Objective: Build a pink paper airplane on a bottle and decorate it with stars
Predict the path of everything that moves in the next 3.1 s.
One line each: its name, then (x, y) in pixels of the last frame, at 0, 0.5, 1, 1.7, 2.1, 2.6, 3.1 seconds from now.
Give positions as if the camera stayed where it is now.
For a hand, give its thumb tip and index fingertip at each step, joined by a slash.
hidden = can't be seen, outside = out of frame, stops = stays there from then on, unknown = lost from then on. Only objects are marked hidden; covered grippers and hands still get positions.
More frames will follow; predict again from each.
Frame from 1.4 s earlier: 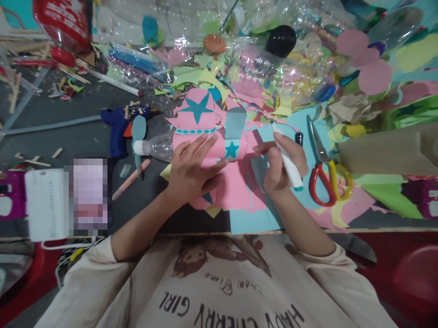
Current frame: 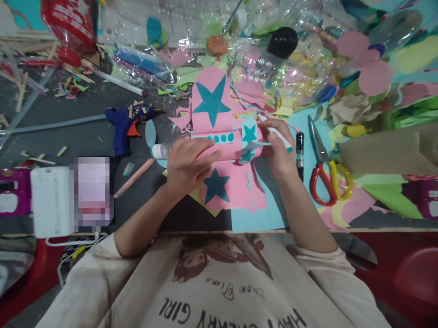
pink paper and bottle airplane with stars: (212, 146) (212, 146) (215, 136) (220, 127) (226, 123) (364, 31) outside
white marker with teal end: (277, 135) (272, 135) (277, 135) (290, 130) (295, 127) (363, 121) (279, 140)
left hand: (213, 161)/(221, 155) (206, 156)/(218, 153) (178, 140)/(184, 125) (166, 133)/(142, 103) (162, 135)/(145, 104) (160, 140)/(146, 109) (184, 148)/(193, 147)
right hand: (262, 138)/(256, 128) (254, 146)/(257, 127) (250, 154)/(263, 124) (256, 153)/(281, 121) (260, 156)/(285, 121) (333, 111)/(360, 100) (288, 127)/(263, 127)

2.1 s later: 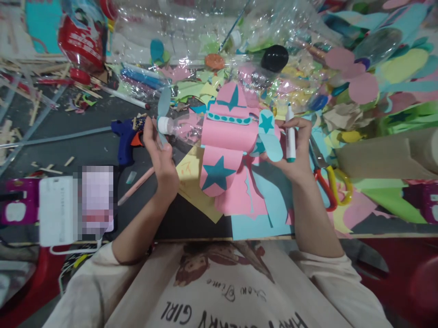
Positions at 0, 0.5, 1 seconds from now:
pink paper and bottle airplane with stars: (223, 134) (346, 50) (343, 8)
white marker with teal end: (290, 135) (354, 129) (275, 148)
left hand: (163, 145)/(148, 117) (162, 150)/(150, 121) (185, 157)/(193, 155)
right hand: (258, 163)/(281, 130) (325, 119)/(351, 109) (282, 136)/(259, 136)

